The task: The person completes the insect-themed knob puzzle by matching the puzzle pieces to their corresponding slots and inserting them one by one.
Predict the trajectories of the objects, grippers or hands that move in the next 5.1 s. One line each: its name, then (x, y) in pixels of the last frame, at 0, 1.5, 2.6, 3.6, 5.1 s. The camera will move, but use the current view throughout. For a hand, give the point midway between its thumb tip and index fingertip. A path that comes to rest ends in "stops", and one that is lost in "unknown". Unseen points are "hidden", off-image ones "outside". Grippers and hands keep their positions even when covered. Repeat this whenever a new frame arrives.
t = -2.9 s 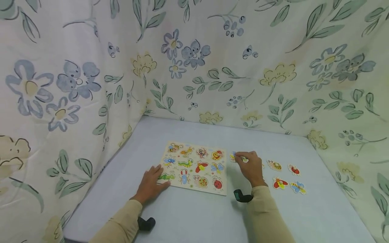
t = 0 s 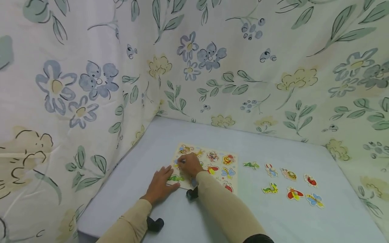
green caterpillar puzzle piece: (270, 189) (270, 189) (269, 188) (263, 155) (200, 159)
right hand: (177, 162) (274, 163) (273, 188) (267, 154) (196, 156)

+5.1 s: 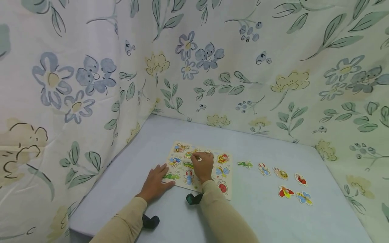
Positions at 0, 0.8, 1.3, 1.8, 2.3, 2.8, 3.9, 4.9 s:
green caterpillar puzzle piece: (196, 157) (189, 164) stops
red and yellow firefly puzzle piece: (286, 192) (286, 192) (286, 192) (286, 192) (286, 192) (286, 192) (294, 181) (262, 149)
right hand: (192, 155) (190, 163) (201, 157) (242, 130) (309, 141) (294, 174) (296, 181) (266, 147)

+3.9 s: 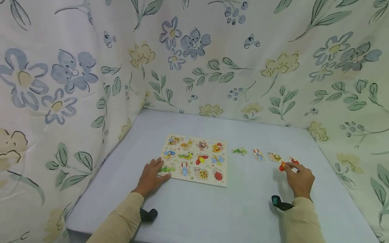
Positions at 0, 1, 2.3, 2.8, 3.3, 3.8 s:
red and yellow firefly puzzle piece: (285, 166) (250, 136) (199, 157) (199, 160) stops
right hand: (289, 165) (256, 135) (200, 154) (199, 158) (200, 158) (225, 142)

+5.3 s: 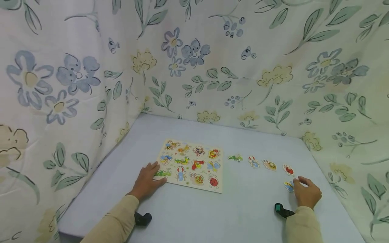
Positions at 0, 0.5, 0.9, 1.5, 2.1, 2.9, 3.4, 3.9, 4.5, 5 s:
blue and yellow butterfly puzzle piece: (290, 186) (290, 186) (294, 179) (288, 148) (235, 140) (212, 162) stops
right hand: (300, 180) (296, 185) (302, 180) (296, 147) (240, 141) (215, 160) (214, 164) (213, 166) (231, 155) (235, 157)

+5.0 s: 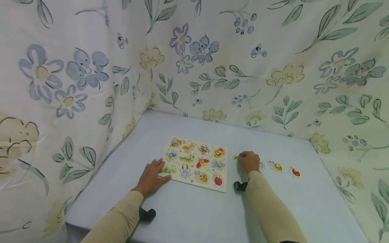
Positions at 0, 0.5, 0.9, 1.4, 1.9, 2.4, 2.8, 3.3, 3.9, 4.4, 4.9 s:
green grasshopper puzzle piece: (238, 157) (245, 149) (251, 132) (241, 128) (201, 139) (175, 154) (167, 168) (164, 168) (163, 169) (169, 170) (169, 170)
right hand: (241, 157) (248, 148) (255, 132) (248, 130) (206, 141) (176, 154) (170, 164) (165, 168) (164, 169) (175, 161) (196, 143)

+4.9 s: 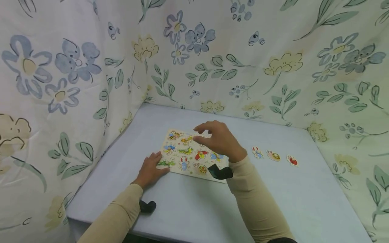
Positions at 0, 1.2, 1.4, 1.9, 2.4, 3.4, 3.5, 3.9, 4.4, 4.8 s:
blue stag beetle puzzle piece: (257, 153) (257, 153) (257, 153) (257, 153) (263, 145) (275, 119) (277, 117) (279, 116) (254, 122) (231, 126)
right hand: (193, 136) (274, 133) (267, 142) (260, 153) (265, 146) (281, 119) (283, 118) (285, 117) (260, 124) (237, 129)

